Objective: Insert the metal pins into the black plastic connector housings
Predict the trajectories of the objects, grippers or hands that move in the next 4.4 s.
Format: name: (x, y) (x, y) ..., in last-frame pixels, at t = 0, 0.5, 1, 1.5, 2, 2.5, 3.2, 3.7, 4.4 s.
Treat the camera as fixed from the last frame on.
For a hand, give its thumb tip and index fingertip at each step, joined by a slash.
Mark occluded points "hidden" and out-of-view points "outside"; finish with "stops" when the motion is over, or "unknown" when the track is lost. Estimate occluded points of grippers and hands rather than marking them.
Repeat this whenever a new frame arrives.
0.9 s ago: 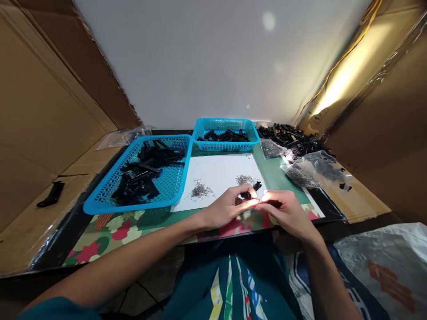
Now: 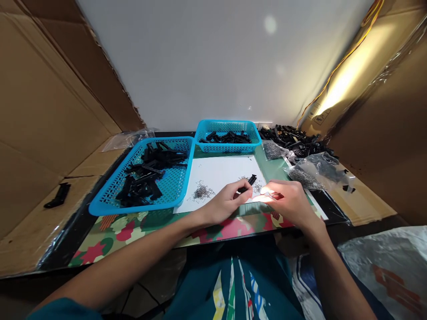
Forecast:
black plastic connector housing: (248, 184) (245, 181) (255, 197) (258, 204) (258, 204) (258, 203) (258, 205) (258, 204) (265, 208)
left hand: (256, 191)/(251, 199) (255, 186)/(250, 194) (258, 202)/(263, 197) (261, 211)/(265, 207) (261, 213)/(266, 207) (261, 212)/(266, 207) (260, 212)/(266, 206) (259, 213)/(267, 204) (260, 221)/(270, 207)
right hand: (257, 192)/(270, 203) (256, 193)/(255, 197) (271, 194)/(274, 199) (271, 204)/(269, 207) (271, 203)/(271, 207) (268, 201)/(276, 209) (278, 188)/(276, 191) (269, 190)/(270, 196) (277, 181)/(273, 184)

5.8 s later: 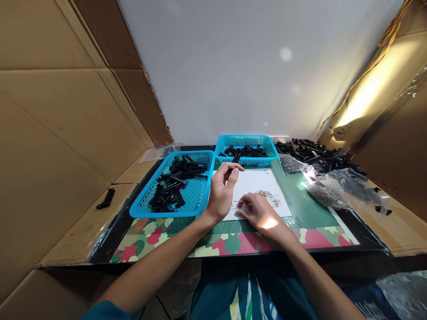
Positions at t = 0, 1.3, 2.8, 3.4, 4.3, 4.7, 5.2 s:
black plastic connector housing: (233, 164) (249, 184) (270, 193) (269, 195) (273, 197) (282, 209) (274, 216)
thin metal rod tool: (238, 202) (272, 182) hidden hidden hidden hidden hidden
left hand: (239, 168)/(243, 172) (257, 184)/(252, 191) (271, 207)/(272, 183) (269, 210)/(272, 188) (273, 208)/(276, 196) (276, 213)/(280, 209) (275, 224)/(275, 219)
right hand: (238, 211)/(239, 209) (254, 186)/(254, 188) (277, 208)/(270, 213) (283, 213)/(270, 218) (278, 209)/(270, 214) (291, 213)/(283, 220) (288, 213)/(275, 211)

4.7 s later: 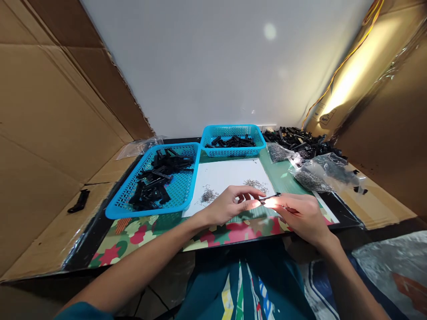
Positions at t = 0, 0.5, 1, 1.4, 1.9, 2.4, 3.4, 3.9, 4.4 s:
black plastic connector housing: (267, 198) (260, 206) (258, 208) (255, 208) (253, 204) (260, 184) hidden hidden hidden
black plastic connector housing: hidden hidden hidden hidden hidden hidden hidden (228, 165) (249, 188)
thin metal rod tool: hidden hidden hidden hidden hidden hidden (238, 188) (235, 195) (260, 185)
left hand: (261, 203)/(266, 199) (261, 213)/(262, 209) (260, 213)/(258, 213) (261, 212)/(258, 212) (260, 208)/(259, 210) (252, 190)/(258, 180) (178, 154)/(177, 159) (230, 171)/(234, 154) (250, 190)/(250, 197)
right hand: (275, 201)/(268, 209) (273, 202)/(261, 201) (267, 194)/(266, 200) (263, 197)/(268, 208) (264, 196)/(261, 204) (272, 183)/(267, 183) (236, 195)/(237, 196) (238, 199)/(238, 202) (257, 195)/(260, 186)

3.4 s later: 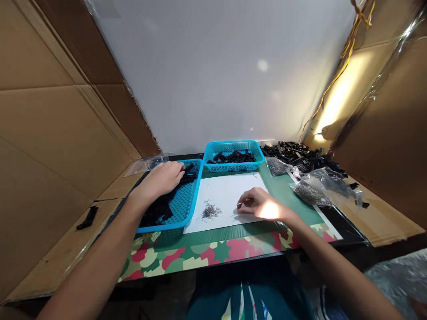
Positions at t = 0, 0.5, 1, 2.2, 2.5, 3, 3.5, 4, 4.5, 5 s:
black plastic connector housing: hidden (230, 181) (251, 203) (248, 212) (252, 211) (250, 196) (254, 200) (255, 202) (255, 202) (256, 209)
thin metal rod tool: (240, 204) (238, 211) (261, 201) hidden hidden hidden (267, 230) (262, 228) (259, 226) (269, 223)
left hand: (184, 171)/(183, 175) (231, 187)/(235, 171) (250, 205)/(251, 212) (253, 209)/(249, 217) (248, 203)/(250, 210) (250, 207)/(245, 181) (252, 214)/(254, 193) (253, 215)/(258, 193) (253, 215)/(257, 197) (256, 212)/(264, 209)
right hand: (239, 211)/(239, 212) (240, 214)/(240, 218) (258, 211)/(261, 202) (254, 210)/(254, 215) (260, 208)/(259, 212) (263, 210)/(258, 215) (262, 218)/(258, 224) (260, 217)/(255, 223) (259, 214)/(253, 220) (265, 213)/(256, 216)

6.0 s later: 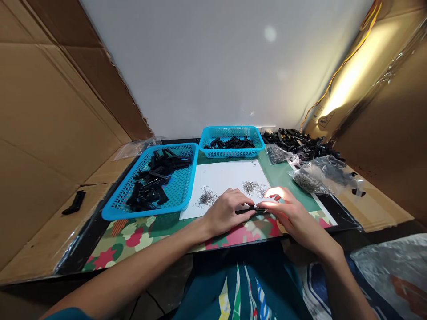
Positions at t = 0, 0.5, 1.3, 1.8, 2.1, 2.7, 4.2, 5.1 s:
black plastic connector housing: (250, 210) (249, 209) (254, 208) (239, 177) (237, 177) (223, 169) (246, 184) (246, 181)
left hand: (255, 212)/(256, 209) (257, 214)/(256, 210) (257, 211)/(255, 208) (242, 186)/(245, 189) (241, 184)/(246, 188) (226, 173)/(231, 176) (255, 193)/(254, 194) (259, 194)/(253, 195)
right hand: (273, 207)/(257, 208) (259, 199)/(259, 201) (269, 191)/(265, 194) (266, 194)/(268, 200) (263, 195)/(263, 202) (260, 193)/(262, 200) (258, 187)/(259, 191) (256, 194)/(253, 200)

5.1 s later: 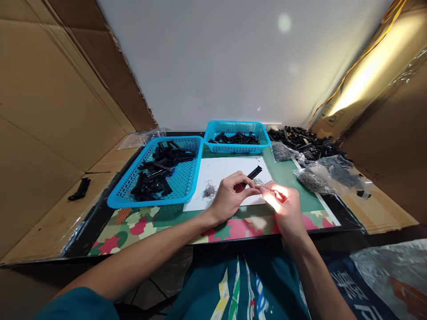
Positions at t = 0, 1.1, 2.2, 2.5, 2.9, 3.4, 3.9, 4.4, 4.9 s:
black plastic connector housing: (251, 176) (256, 191) (265, 206) stops
left hand: (264, 189)/(257, 190) (263, 206)/(258, 209) (267, 212)/(273, 213) (266, 214)/(273, 214) (264, 210)/(270, 216) (265, 209)/(269, 218) (263, 211)/(272, 212) stops
right hand: (261, 189)/(257, 195) (262, 204)/(263, 215) (277, 205)/(278, 212) (277, 207)/(277, 215) (276, 207)/(275, 212) (277, 209)/(278, 214) (277, 205)/(275, 210) (285, 193)/(289, 197) (275, 195)/(280, 203)

